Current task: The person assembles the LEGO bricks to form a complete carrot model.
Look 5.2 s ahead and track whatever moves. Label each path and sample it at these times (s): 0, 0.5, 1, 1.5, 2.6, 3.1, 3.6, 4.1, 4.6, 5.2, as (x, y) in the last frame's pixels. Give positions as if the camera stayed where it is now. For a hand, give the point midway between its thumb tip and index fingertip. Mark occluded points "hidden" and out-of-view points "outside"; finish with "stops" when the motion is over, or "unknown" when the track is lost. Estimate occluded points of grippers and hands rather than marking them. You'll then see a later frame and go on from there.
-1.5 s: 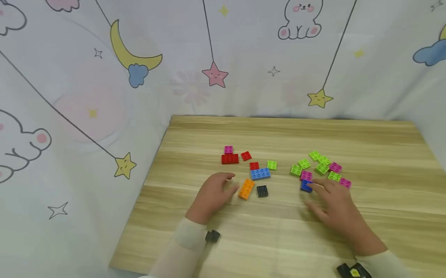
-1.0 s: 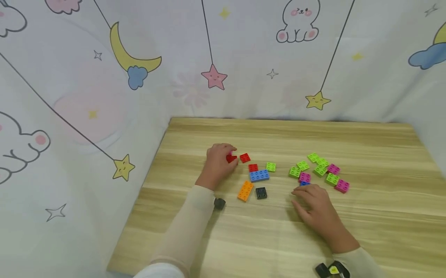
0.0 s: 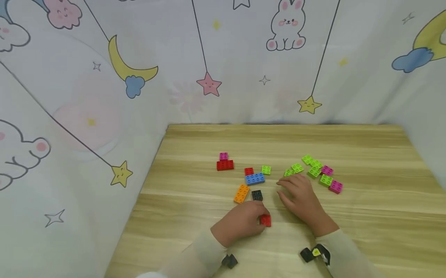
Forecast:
long light blue brick: (255, 178) (252, 179) (258, 182) (268, 197) (267, 217) stops
left hand: (262, 220) (266, 219) (256, 202) (254, 198) (256, 217) (262, 217) stops
right hand: (272, 187) (250, 182) (253, 184) (265, 196) (262, 217) stops

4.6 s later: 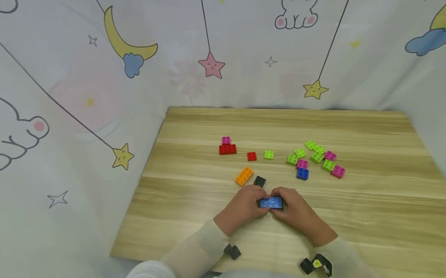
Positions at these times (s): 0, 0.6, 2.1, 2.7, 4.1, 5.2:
long orange brick: (244, 176) (244, 176) (244, 177) (258, 192) (262, 198) (258, 199)
left hand: (265, 203) (265, 201) (243, 176) (255, 191) (263, 198) (261, 200)
right hand: (265, 201) (265, 200) (296, 174) (280, 190) (268, 199) (263, 163)

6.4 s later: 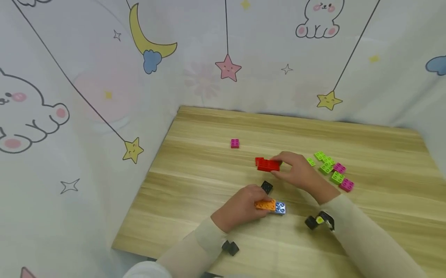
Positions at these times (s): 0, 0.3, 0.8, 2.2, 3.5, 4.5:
long red brick: (269, 165) (292, 197) (288, 206) stops
dark blue square brick: (311, 184) (311, 184) (311, 184) (311, 184) (306, 194) (297, 206)
right hand: (266, 166) (288, 196) (283, 206) (278, 207) (301, 193) (287, 197)

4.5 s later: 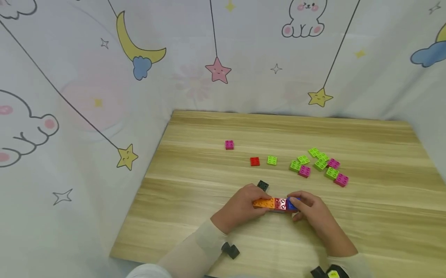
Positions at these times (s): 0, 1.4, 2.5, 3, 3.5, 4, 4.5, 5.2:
magenta square brick: (341, 180) (342, 180) (282, 202) stops
magenta square brick: (229, 144) (229, 144) (229, 144) (229, 144) (229, 144) (229, 144) (229, 144) (243, 165)
left hand: (266, 203) (266, 203) (266, 204) (266, 204) (265, 204) (253, 180) (228, 143) (240, 166)
right hand: (283, 195) (334, 176) (274, 202) stops

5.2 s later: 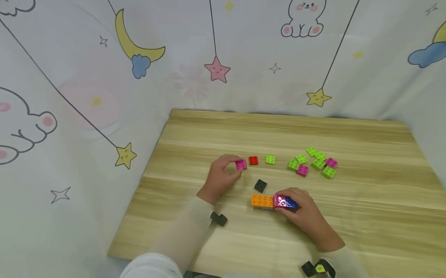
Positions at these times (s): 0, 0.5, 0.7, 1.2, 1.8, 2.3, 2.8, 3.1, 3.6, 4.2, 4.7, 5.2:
long orange brick: (262, 201) (265, 201) (266, 202) (267, 202) (267, 202) (267, 202) (271, 206) (271, 207) (272, 206) hidden hidden hidden
magenta square brick: (241, 164) (256, 197) (257, 199) stops
black square brick: (261, 185) (261, 185) (261, 185) (261, 185) (261, 185) (261, 183) (270, 197) stops
left hand: (238, 165) (254, 198) (255, 199) (255, 200) (253, 183) (257, 182) (266, 197) stops

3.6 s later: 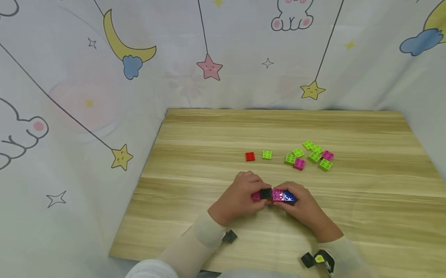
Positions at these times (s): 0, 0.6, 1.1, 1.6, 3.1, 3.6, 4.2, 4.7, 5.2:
lime green square brick: (325, 165) (325, 165) (325, 165) (325, 165) (324, 165) (308, 177) (286, 192) stops
right hand: (269, 196) (269, 196) (269, 196) (268, 195) (318, 163) (301, 177) (280, 194) stops

